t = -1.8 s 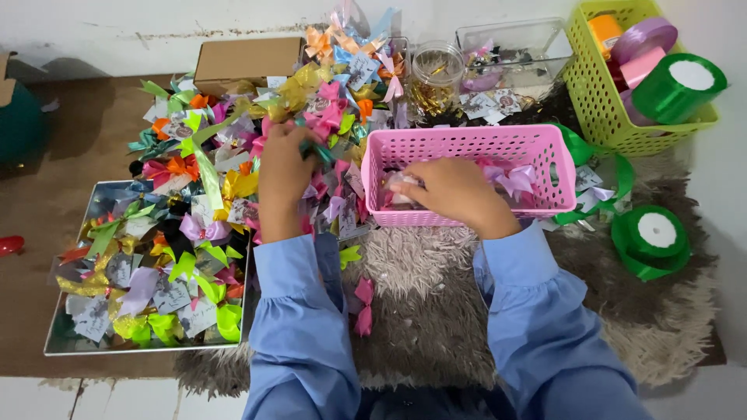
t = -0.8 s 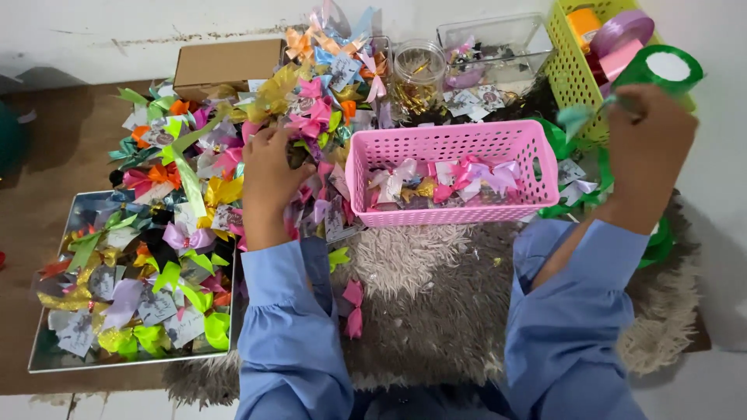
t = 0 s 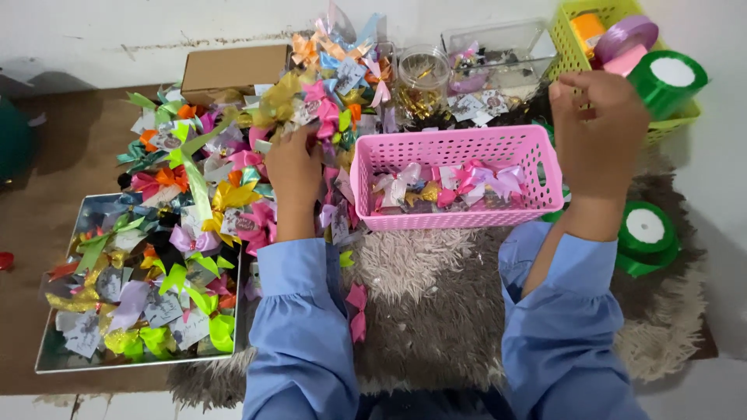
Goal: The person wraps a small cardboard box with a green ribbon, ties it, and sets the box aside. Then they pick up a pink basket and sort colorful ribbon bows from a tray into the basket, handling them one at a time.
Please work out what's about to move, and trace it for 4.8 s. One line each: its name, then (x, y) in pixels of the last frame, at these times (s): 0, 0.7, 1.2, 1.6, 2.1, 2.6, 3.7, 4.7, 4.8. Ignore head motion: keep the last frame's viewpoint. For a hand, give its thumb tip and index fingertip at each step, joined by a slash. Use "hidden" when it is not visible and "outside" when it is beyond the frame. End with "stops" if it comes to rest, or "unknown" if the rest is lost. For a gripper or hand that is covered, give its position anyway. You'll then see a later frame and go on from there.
neon green bow with tag: (342, 124) (318, 94) (406, 136) (406, 140) (416, 122) (397, 148) (389, 178) (405, 181) (405, 181)
purple ribbon bow: hidden (292, 149) (292, 149) (292, 149) (292, 149) (292, 149) (295, 148) (409, 127) (411, 128)
small pink ribbon bow: hidden hidden (279, 129) (279, 129) (279, 129) (279, 129) (277, 127) (411, 185) (404, 178)
left hand: (314, 147)/(315, 128) (294, 122)/(296, 123) (387, 151)/(378, 111) (379, 143)/(386, 129) (418, 170)/(400, 120) (393, 157)/(394, 137) (293, 168)/(293, 141) (388, 148)/(377, 102) (408, 172)/(380, 99)
right hand: (560, 88)/(559, 81) (440, 137)/(442, 113) (418, 147)/(434, 114) (417, 150)/(425, 124) (423, 142)/(431, 143) (431, 138)/(439, 108) (378, 194)/(391, 202) (415, 138)/(426, 129) (420, 135)/(429, 128)

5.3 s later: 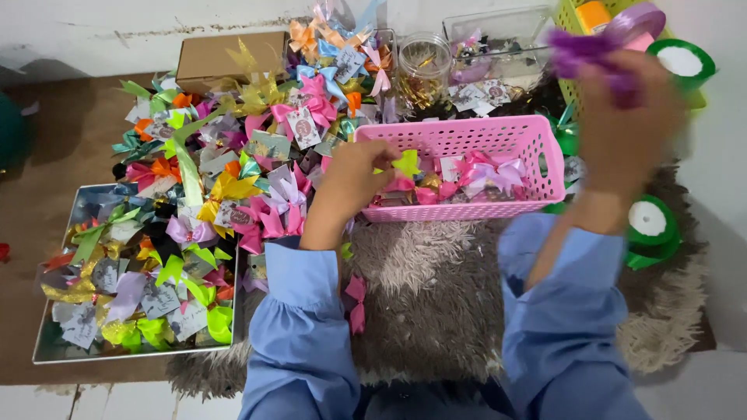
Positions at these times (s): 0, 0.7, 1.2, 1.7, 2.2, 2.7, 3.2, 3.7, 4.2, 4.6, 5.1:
neon green bow with tag: (406, 165) (409, 172) (408, 189) (420, 155) (439, 148) (436, 167) stops
purple ribbon bow: (593, 61) hidden hidden (602, 145) stops
pink bow with tag: (300, 119) (300, 119) (300, 119) (300, 119) (300, 119) (270, 114) (316, 92) (439, 106) (395, 185) (380, 183) (391, 184)
left hand: (393, 174)/(397, 159) (404, 188)/(396, 189) (390, 176)/(398, 162) (408, 153)/(413, 156) (330, 130)/(339, 104) (315, 147)/(301, 118) (286, 99)/(284, 86) (392, 116)/(389, 94) (285, 127)/(282, 115) (287, 140)/(287, 127) (340, 131)/(333, 115)
right hand: (590, 68)/(601, 62) (561, 94)/(574, 74) (531, 103)/(536, 86) (468, 129)/(457, 113) (464, 145)/(461, 132) (447, 140)/(442, 127) (447, 139)/(442, 125) (448, 123)/(463, 97) (417, 155)/(406, 139) (387, 184)/(392, 191) (423, 148)/(420, 143)

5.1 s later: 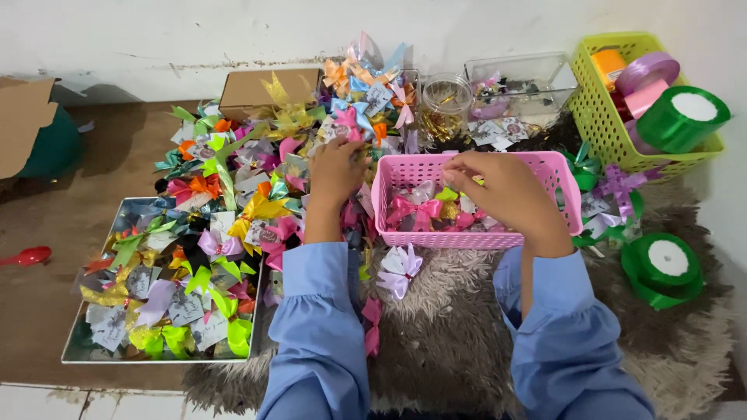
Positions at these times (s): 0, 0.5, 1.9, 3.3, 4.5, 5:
pink bow with tag: (347, 121) (403, 108) hidden (479, 203) stops
lavender bow with tag: (341, 138) (341, 138) (341, 138) (450, 164) (422, 195) (427, 195)
gold glitter bow with tag: hidden hidden hidden (366, 137) (357, 150) (421, 136)
left hand: (367, 160)/(361, 145) (396, 144)/(399, 127) (335, 168)/(345, 163) (412, 165)/(411, 163) (342, 163)/(350, 160) (391, 157)/(390, 139)
right hand: (448, 179)/(445, 174) (456, 155)/(449, 147) (450, 207)/(451, 211) (470, 170)/(465, 158) (437, 199)/(433, 186) (458, 161)/(459, 133)

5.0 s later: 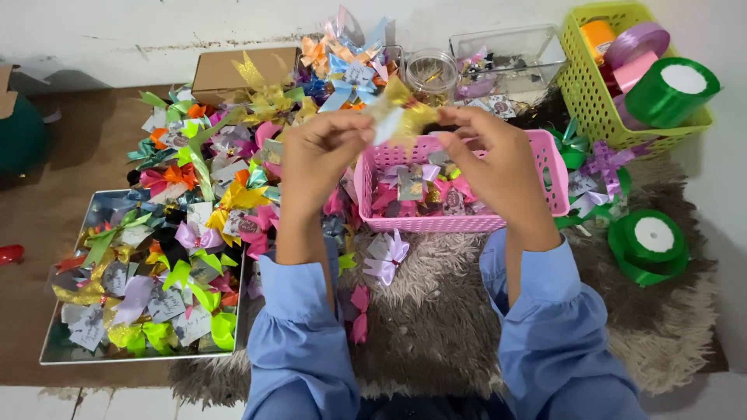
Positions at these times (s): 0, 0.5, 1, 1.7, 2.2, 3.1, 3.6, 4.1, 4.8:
gold glitter bow with tag: (400, 114) (466, 122) (488, 182) stops
gold glitter bow with tag: (306, 113) (306, 113) (306, 113) (312, 116) (337, 64) (514, 180) (506, 182) stops
left hand: (370, 138)/(369, 119) (407, 152)/(401, 133) (307, 143)/(303, 135) (324, 148)/(318, 124) (329, 110)/(323, 93) (362, 157)/(359, 134) (291, 154)/(285, 137) (302, 169)/(282, 133) (360, 129)/(341, 89)
right hand: (440, 141)/(441, 110) (489, 124)/(493, 107) (502, 158)/(500, 146) (481, 152)/(479, 150) (466, 139)/(462, 116) (520, 164)/(519, 170) (494, 164)/(498, 168) (491, 146)/(489, 141) (439, 148)/(438, 131)

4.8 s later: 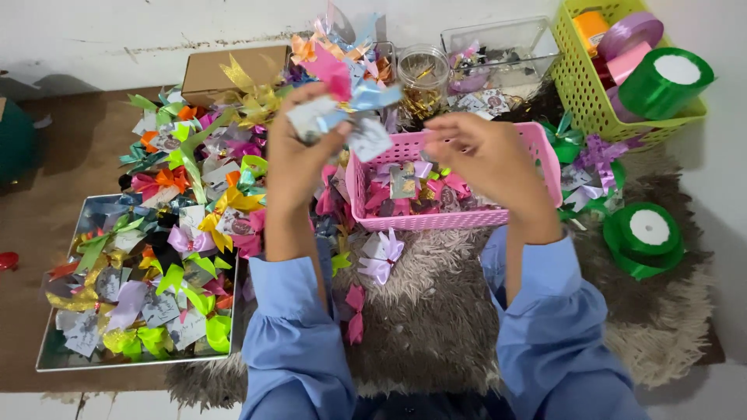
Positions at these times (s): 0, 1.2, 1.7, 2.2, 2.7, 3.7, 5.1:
large pink bow with tag: (326, 79) (350, 99) (353, 98) (338, 91) (328, 90) (311, 87) (309, 87)
light blue bow with tag: (364, 107) (442, 93) (438, 93) (447, 95) (464, 71) (363, 163) (377, 166)
left hand: (349, 128)/(328, 88) (356, 112)/(338, 103) (368, 115)/(323, 75) (347, 107)/(318, 92) (338, 105)/(308, 91) (318, 101)/(294, 95) (316, 102)/(294, 94)
right hand: (428, 146)/(427, 128) (447, 119)/(454, 114) (445, 123)/(451, 111) (450, 112)/(457, 108) (463, 109)/(514, 60) (375, 195)/(361, 165) (384, 179)/(386, 156)

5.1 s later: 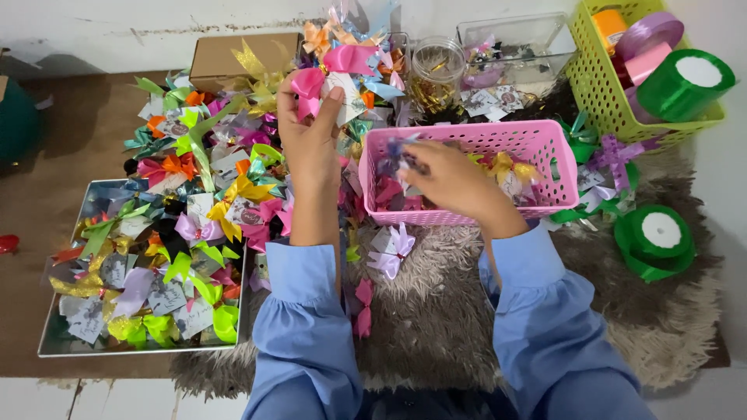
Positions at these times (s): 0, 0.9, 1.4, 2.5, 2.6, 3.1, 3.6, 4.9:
large pink bow with tag: (330, 73) (327, 73) (328, 72) (421, 123) (424, 128) (406, 191) stops
left hand: (335, 90)/(313, 80) (335, 90)/(311, 77) (335, 90)/(313, 79) (415, 140)/(407, 116) (419, 147)/(412, 112) (296, 131)/(289, 114) (301, 145)/(295, 132) (328, 126)/(330, 112)
right hand: (400, 171)/(401, 148) (395, 178)/(386, 149) (410, 155)/(408, 150) (435, 133)/(447, 93) (435, 137)/(442, 113) (412, 178)/(414, 177) (398, 169)/(403, 177) (470, 155)/(463, 152)

